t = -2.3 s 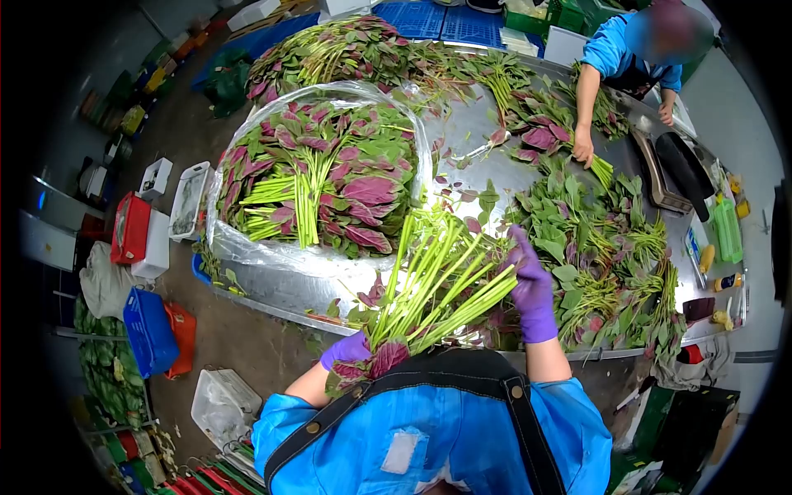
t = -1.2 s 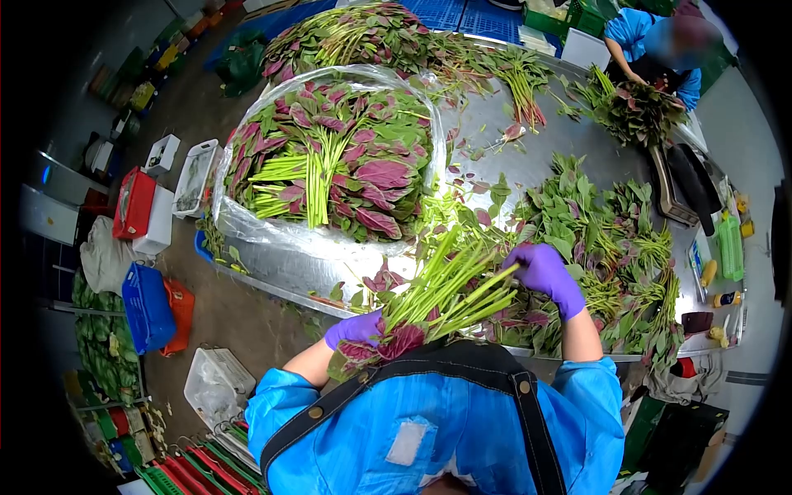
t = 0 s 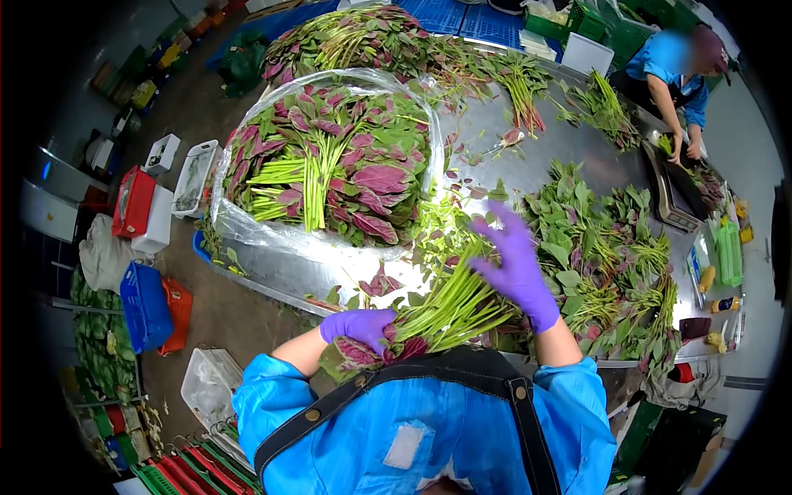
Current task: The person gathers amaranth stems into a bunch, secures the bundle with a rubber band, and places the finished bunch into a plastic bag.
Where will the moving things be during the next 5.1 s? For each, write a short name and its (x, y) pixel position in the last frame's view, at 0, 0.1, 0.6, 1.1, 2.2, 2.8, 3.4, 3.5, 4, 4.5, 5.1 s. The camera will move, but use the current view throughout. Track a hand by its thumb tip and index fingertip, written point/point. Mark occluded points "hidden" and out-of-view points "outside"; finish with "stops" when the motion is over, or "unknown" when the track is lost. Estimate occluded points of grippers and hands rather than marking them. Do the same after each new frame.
bunch of red amaranth: (431, 319) (422, 328) (460, 255) (470, 239) (466, 236) (472, 228) stops
left hand: (377, 360)/(390, 337) (378, 356)/(399, 331) (391, 292)/(398, 293) (465, 280)/(473, 275) (460, 285)/(465, 286) (451, 241)/(456, 246) (463, 283)/(462, 287) (451, 296)/(448, 303) (453, 275)/(451, 286) (456, 253)/(453, 230) (450, 253)/(444, 248)
right hand: (473, 261)/(477, 228) (442, 312)/(427, 272) (512, 322)/(503, 302) (464, 300)/(460, 287) (454, 303)/(449, 291) (465, 294)/(461, 283) (464, 293)/(460, 284) (461, 295)/(459, 287) (462, 293)/(459, 287) (458, 296)/(456, 287) (457, 297)/(457, 289)

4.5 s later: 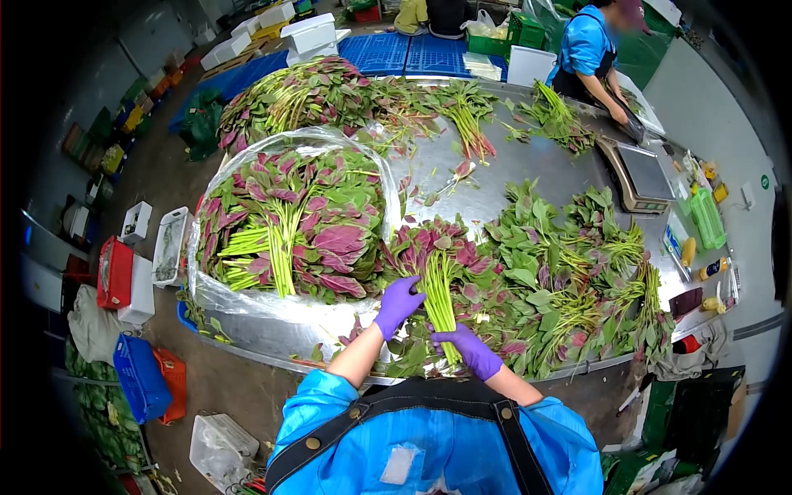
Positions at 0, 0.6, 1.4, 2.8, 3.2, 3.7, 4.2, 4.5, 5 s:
bunch of red amaranth: (434, 275) (435, 272) (468, 249) (525, 165) stops
bunch of red amaranth: (287, 222) (287, 222) (287, 222) (287, 222) (283, 223) (265, 216) (252, 225) (264, 250) (298, 278)
left hand: (424, 296)/(418, 274) (418, 298)/(411, 294) (432, 266)/(424, 244) (326, 277)/(309, 261) (300, 274)/(285, 261) (266, 272)/(276, 262) (262, 275)/(265, 255) (276, 305)/(284, 290) (317, 335)/(320, 323)
right hand: (432, 337)/(429, 328) (430, 338)/(430, 330) (476, 303)/(472, 283) (351, 222)/(335, 202) (292, 244)/(295, 234) (253, 237)/(276, 209) (247, 235)/(258, 215) (277, 313)/(280, 293) (324, 351)/(320, 328)

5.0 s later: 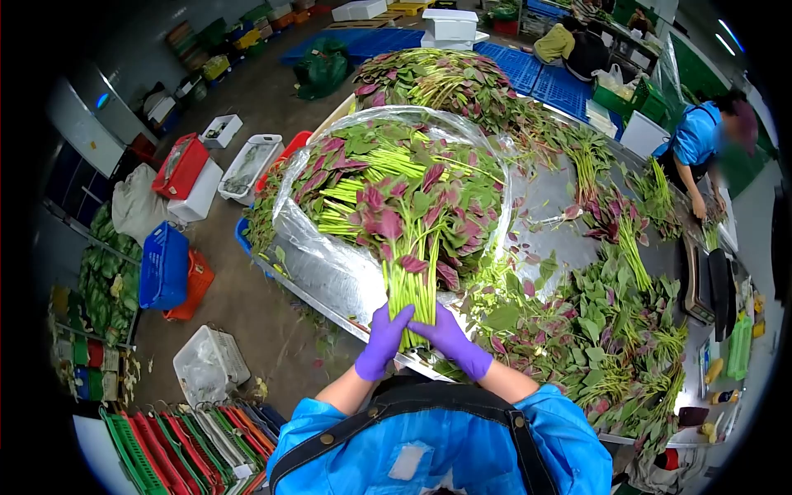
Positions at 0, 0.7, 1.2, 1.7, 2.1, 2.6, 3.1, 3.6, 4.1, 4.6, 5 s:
bunch of red amaranth: (412, 247) (388, 304) (411, 369) (433, 364) (443, 354) (444, 359) (442, 355) (450, 373) (458, 376) (461, 377) (470, 371)
left hand: (408, 307)/(412, 298) (412, 344)/(429, 350) (407, 354)/(423, 351) (411, 396)/(443, 365) (412, 392)/(443, 358) (411, 398)/(441, 363) (413, 398)/(443, 359) (421, 405)/(456, 363) (426, 407)/(464, 368) (425, 407)/(461, 368) (420, 406)/(455, 367)
right hand: (408, 325)/(410, 302) (415, 367)/(409, 360) (509, 381)/(490, 372) (478, 373)/(478, 349) (521, 322)/(519, 317) (505, 324)/(507, 314) (452, 377)/(460, 361) (488, 342)/(493, 322) (486, 348)/(485, 317) (498, 335)/(496, 320) (541, 325)/(543, 308)

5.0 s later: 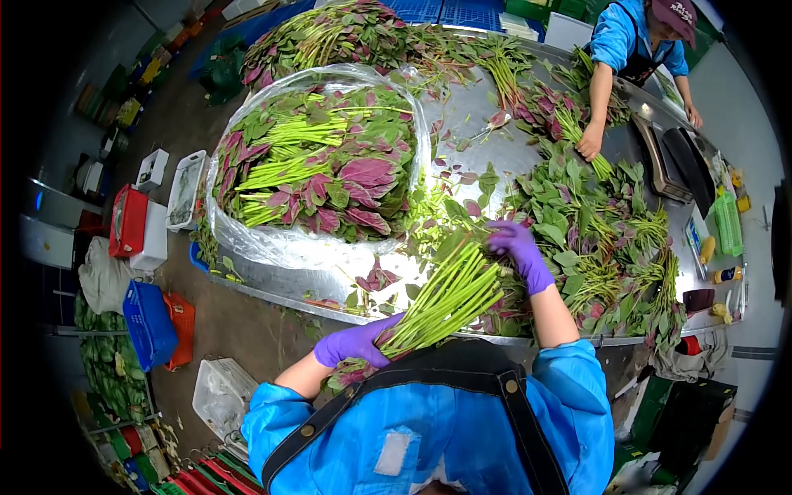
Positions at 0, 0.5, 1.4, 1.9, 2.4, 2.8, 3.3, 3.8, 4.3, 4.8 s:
bunch of red amaranth: (427, 316) (410, 329) (559, 128) stops
thick bunch of amaranth: hidden hidden (277, 144) (277, 144) (277, 144) (281, 143) (281, 134) (291, 134) (291, 143) (286, 147)
left hand: (386, 367)/(410, 316) (399, 355)/(432, 315) (435, 262)/(436, 255) (343, 206)/(354, 193) (266, 159)/(277, 149) (290, 133)/(291, 132) (291, 127)/(302, 122) (313, 137)/(302, 112) (281, 126)/(300, 118) (285, 133)/(298, 125)
right hand: (493, 244)/(491, 225) (483, 342)/(443, 317) (587, 161)/(591, 150) (333, 133)/(324, 111) (313, 142)/(307, 106) (316, 133)/(308, 107) (313, 108)/(305, 96) (301, 110)/(315, 114) (362, 113)/(359, 107) (344, 123)/(343, 114)

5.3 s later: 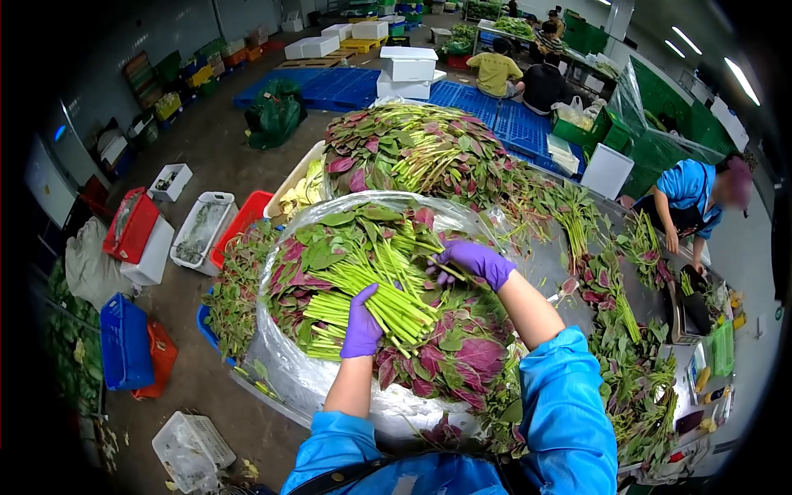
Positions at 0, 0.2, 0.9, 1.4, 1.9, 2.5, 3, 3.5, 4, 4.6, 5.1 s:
thick bunch of amaranth: (355, 278) (360, 278) (359, 275) (359, 277) (301, 277) (371, 427) (425, 442) (423, 424) (433, 424) (449, 446) (456, 455)
left hand: (374, 286)/(388, 279) (371, 283)/(387, 276) (365, 289)/(389, 270) (380, 288)/(388, 281) (301, 315)/(318, 275) (443, 450)/(439, 427) (476, 473)/(500, 443) (488, 439)/(484, 420) (497, 432)/(496, 414) (511, 469)/(521, 449) outside/(484, 470)
right hand: (434, 258)/(429, 262) (414, 292)/(409, 288) (423, 220)/(414, 213) (396, 298)/(392, 289) (419, 279)/(414, 265) (461, 471)/(443, 457) (493, 484)/(484, 460) (538, 430)/(540, 416) (518, 440)/(527, 426) (516, 479)/(513, 435) (539, 467)/(525, 453)

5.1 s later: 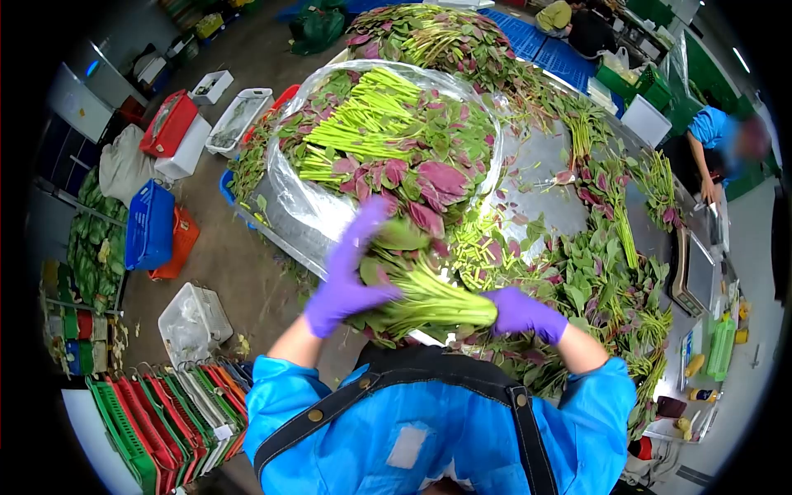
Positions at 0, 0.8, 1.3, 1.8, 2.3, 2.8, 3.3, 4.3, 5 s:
thick bunch of amaranth: (408, 297) (425, 322) hidden hidden hidden hidden (419, 312) (418, 325) (424, 329)
left hand: (407, 293)/(384, 212) (381, 332)/(406, 325) unknown
right hand: (487, 328)/(475, 303) (526, 321)/(496, 286) (477, 317)/(448, 294) (513, 280)/(504, 285) (521, 264)/(520, 260) (450, 307)/(457, 303) (461, 299)/(484, 243) (480, 295)/(472, 290) (474, 300)/(468, 298)

